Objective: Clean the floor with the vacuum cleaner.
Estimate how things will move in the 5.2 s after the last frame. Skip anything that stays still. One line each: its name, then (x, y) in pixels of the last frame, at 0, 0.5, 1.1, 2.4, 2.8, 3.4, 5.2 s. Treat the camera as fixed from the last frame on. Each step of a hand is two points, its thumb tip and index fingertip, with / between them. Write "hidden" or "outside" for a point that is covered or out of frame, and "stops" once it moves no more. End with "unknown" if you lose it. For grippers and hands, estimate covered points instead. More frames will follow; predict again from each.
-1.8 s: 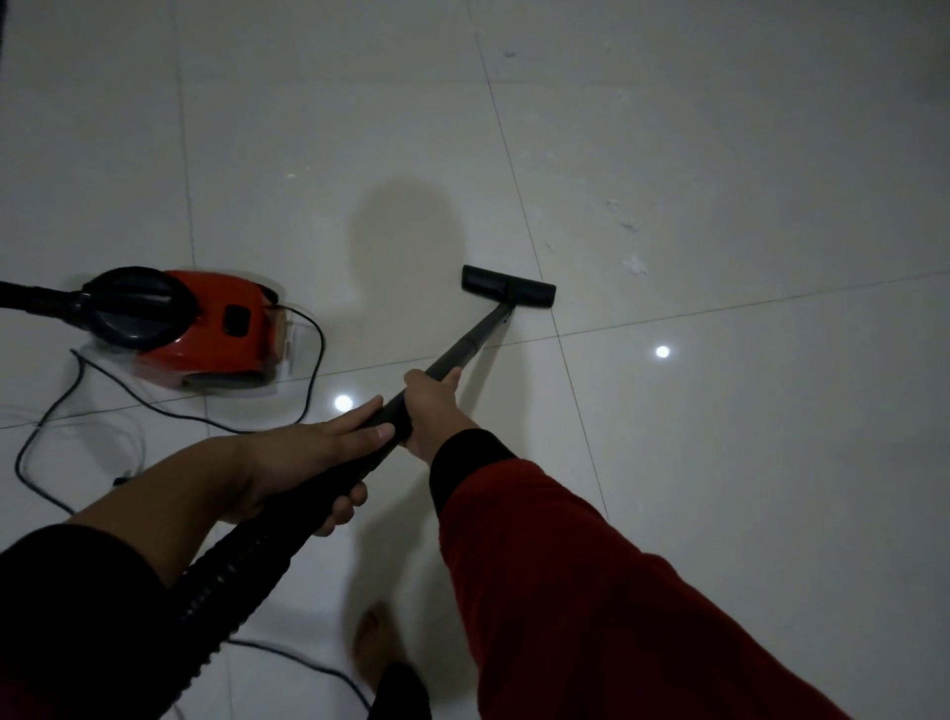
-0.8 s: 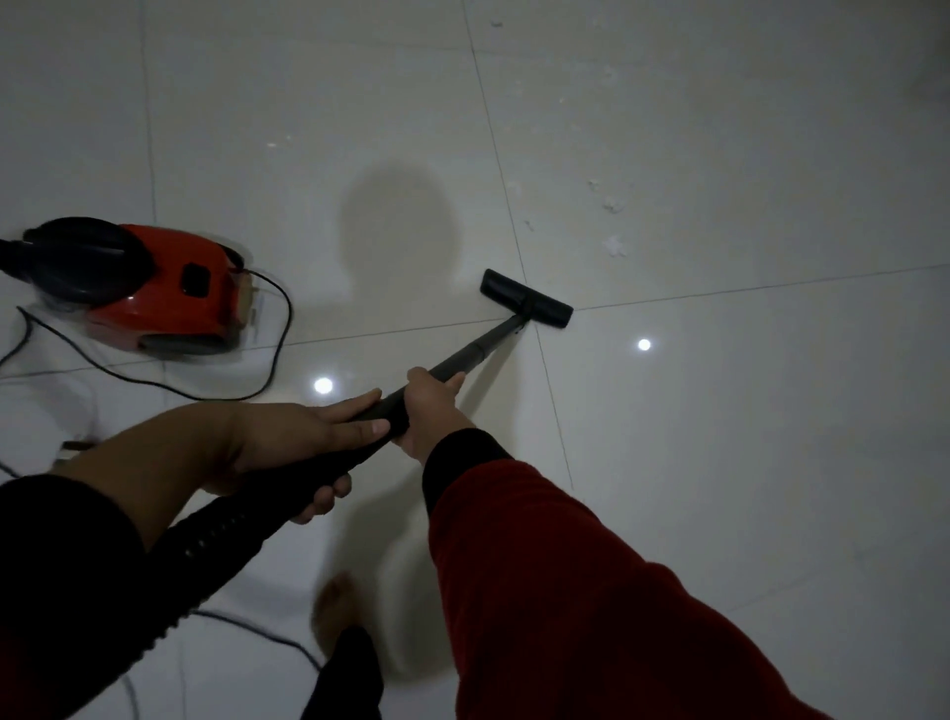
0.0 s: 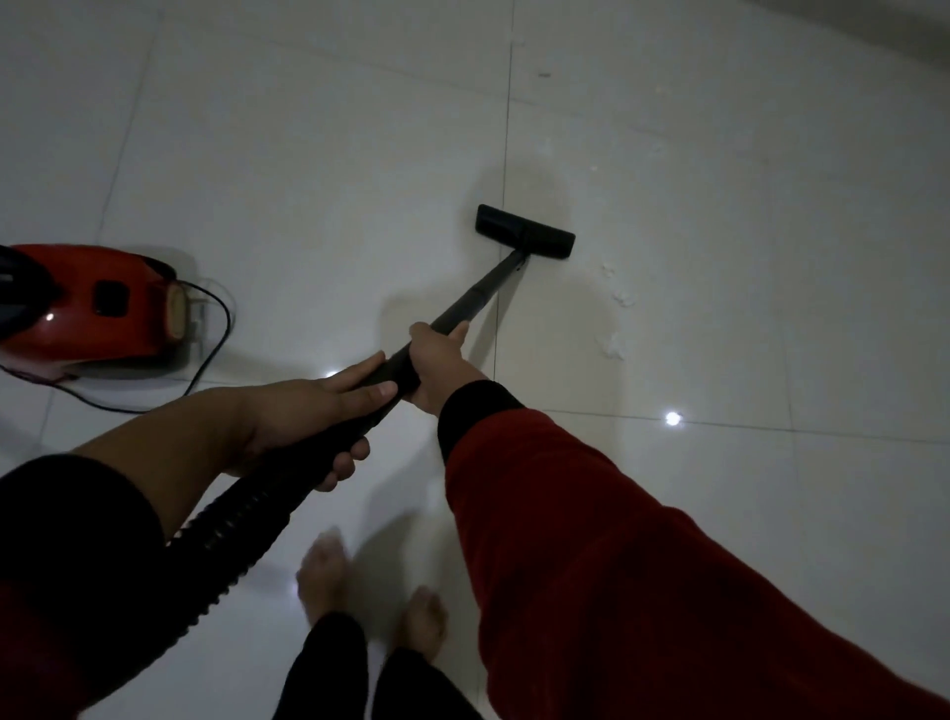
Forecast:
black vacuum wand with hose and floor nozzle: (401, 371) (442, 193) (464, 67) outside outside outside (649, 15)
left hand: (402, 386)/(398, 346) (447, 175)/(440, 165) (470, 30)/(459, 34) outside unknown
right hand: (409, 334)/(462, 322) (443, 170)/(488, 170) (461, 53)/(499, 57) outside outside outside unknown

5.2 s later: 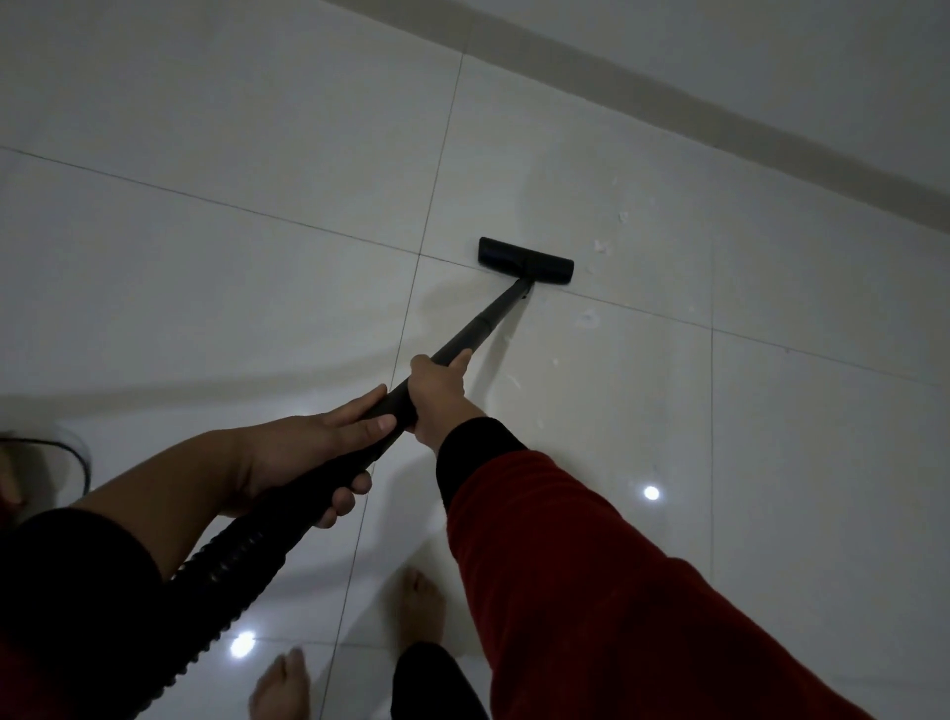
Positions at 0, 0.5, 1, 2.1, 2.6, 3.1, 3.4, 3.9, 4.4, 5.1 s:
black vacuum wand with hose and floor nozzle: (401, 404) (302, 516) (274, 628) outside outside outside outside outside outside outside
left hand: (411, 421)/(404, 377) (287, 542)/(314, 481) outside/(269, 616) outside outside outside outside outside outside outside

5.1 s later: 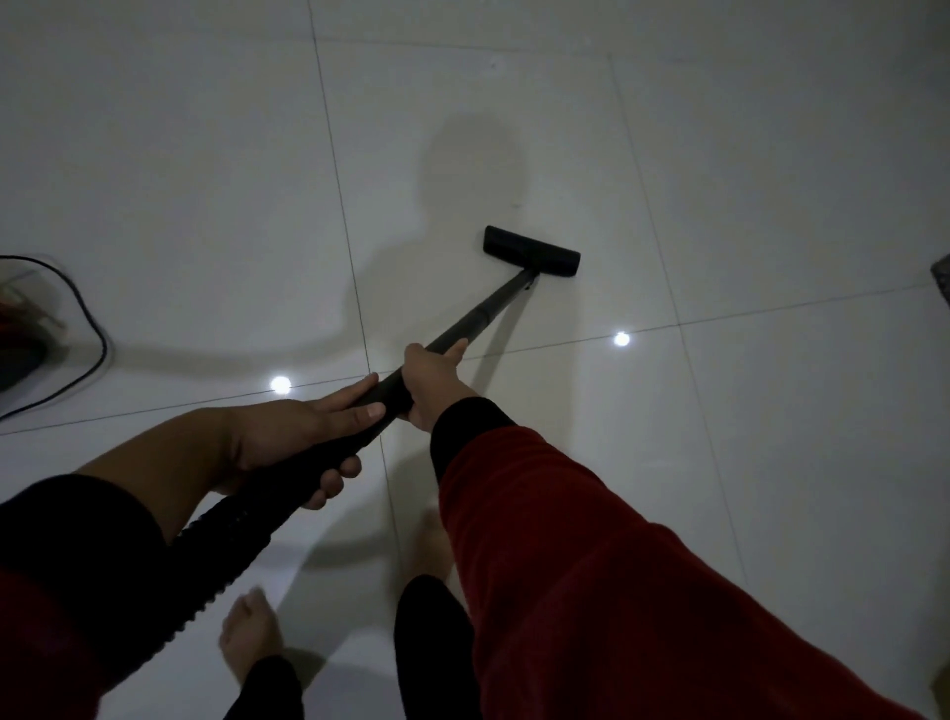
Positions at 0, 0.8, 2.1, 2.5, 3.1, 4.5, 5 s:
black vacuum wand with hose and floor nozzle: (393, 395) (360, 149) outside outside outside outside outside
left hand: (390, 407)/(398, 372) (348, 120)/(352, 122) outside outside outside outside outside
right hand: (404, 360)/(463, 340) (364, 129)/(416, 127) outside outside outside outside outside

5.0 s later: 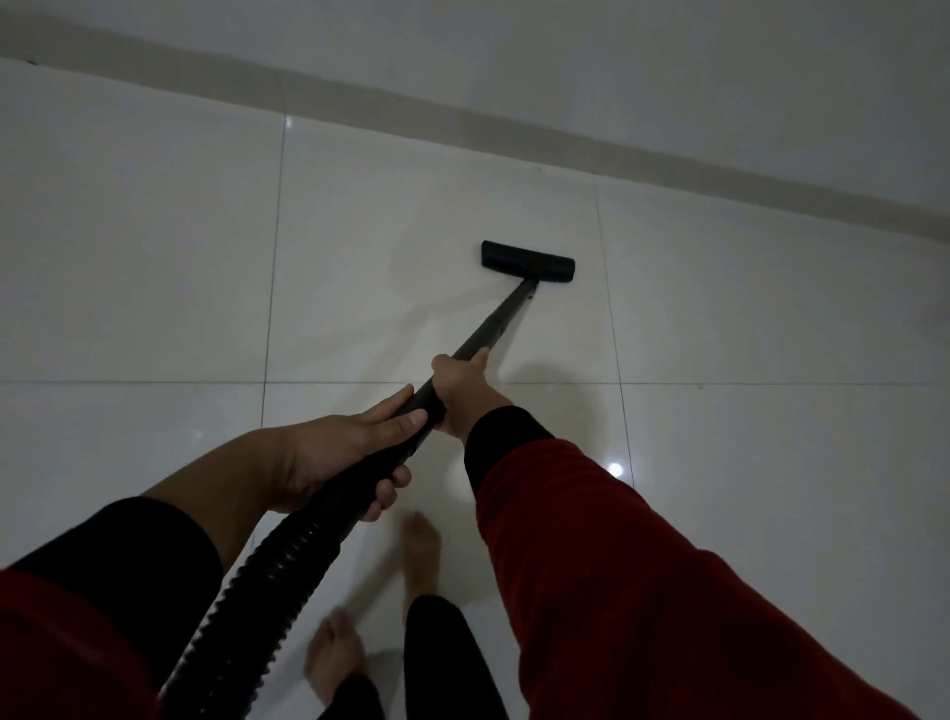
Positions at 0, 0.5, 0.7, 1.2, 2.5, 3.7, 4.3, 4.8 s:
black vacuum wand with hose and floor nozzle: (429, 404) (476, 541) (519, 596) (518, 711) outside outside outside outside
left hand: (433, 414)/(432, 380) (494, 598)/(481, 526) (547, 656)/(524, 584) outside/(526, 704) outside outside outside outside
right hand: (436, 367)/(489, 347) (477, 492)/(516, 456) (517, 538)/(541, 500) (514, 640)/(565, 589) outside outside outside outside

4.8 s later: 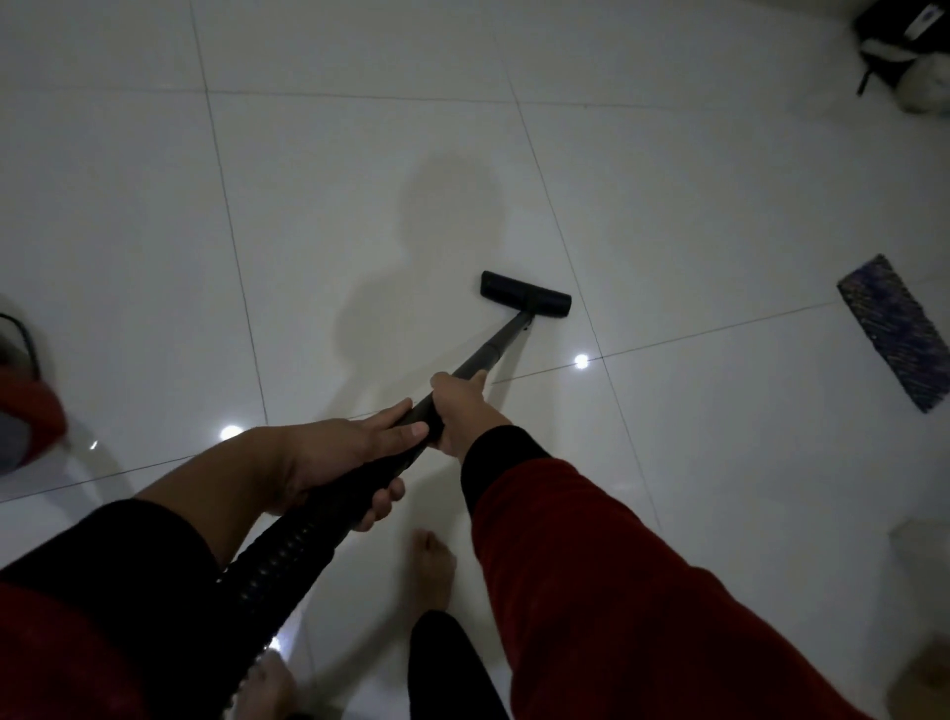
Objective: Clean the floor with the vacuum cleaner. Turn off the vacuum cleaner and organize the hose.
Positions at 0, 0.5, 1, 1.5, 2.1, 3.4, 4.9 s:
black vacuum wand with hose and floor nozzle: (426, 419) (334, 542) (306, 505) (36, 403) outside outside outside
left hand: (431, 428)/(426, 396) (301, 597)/(331, 517) (272, 543)/(297, 483) outside outside outside outside
right hand: (432, 383)/(483, 370) (352, 491)/(422, 464) (323, 455)/(392, 427) (72, 357)/(165, 314) outside outside outside

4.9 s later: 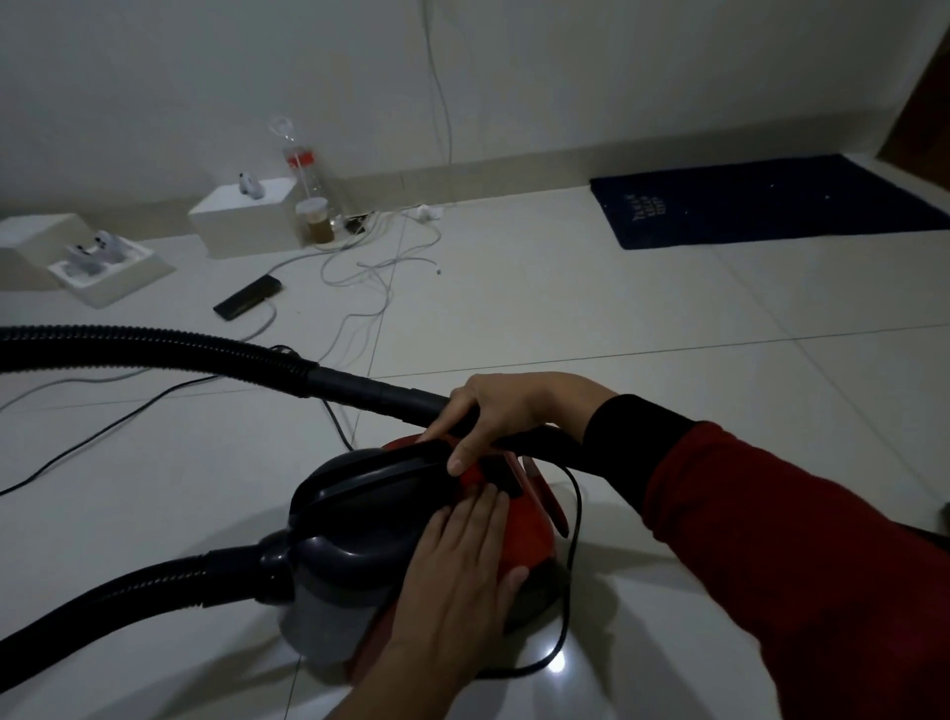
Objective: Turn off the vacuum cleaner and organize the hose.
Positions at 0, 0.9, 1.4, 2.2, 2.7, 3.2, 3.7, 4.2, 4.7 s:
red and black canister vacuum cleaner: (416, 549) (416, 549) (416, 549) (408, 558) (388, 555) (364, 347) outside (494, 3) (582, 97)
black vacuum wand with hose and floor nozzle: (408, 404) (473, 402) (468, 404) (356, 409) (342, 412) (363, 170) outside outside (566, 42)
left hand: (521, 540)/(493, 525) (537, 557)/(493, 525) (533, 548)/(503, 489) (355, 504)/(245, 412) (356, 519)/(289, 352) (345, 201)/(293, 73) outside outside (581, 51)/(542, 22)
right hand: (446, 466)/(419, 445) (494, 442)/(473, 422) (496, 443)/(473, 424) (384, 476)/(334, 377) (401, 487)/(315, 383) (397, 246)/(326, 125) outside outside (590, 55)/(553, 35)

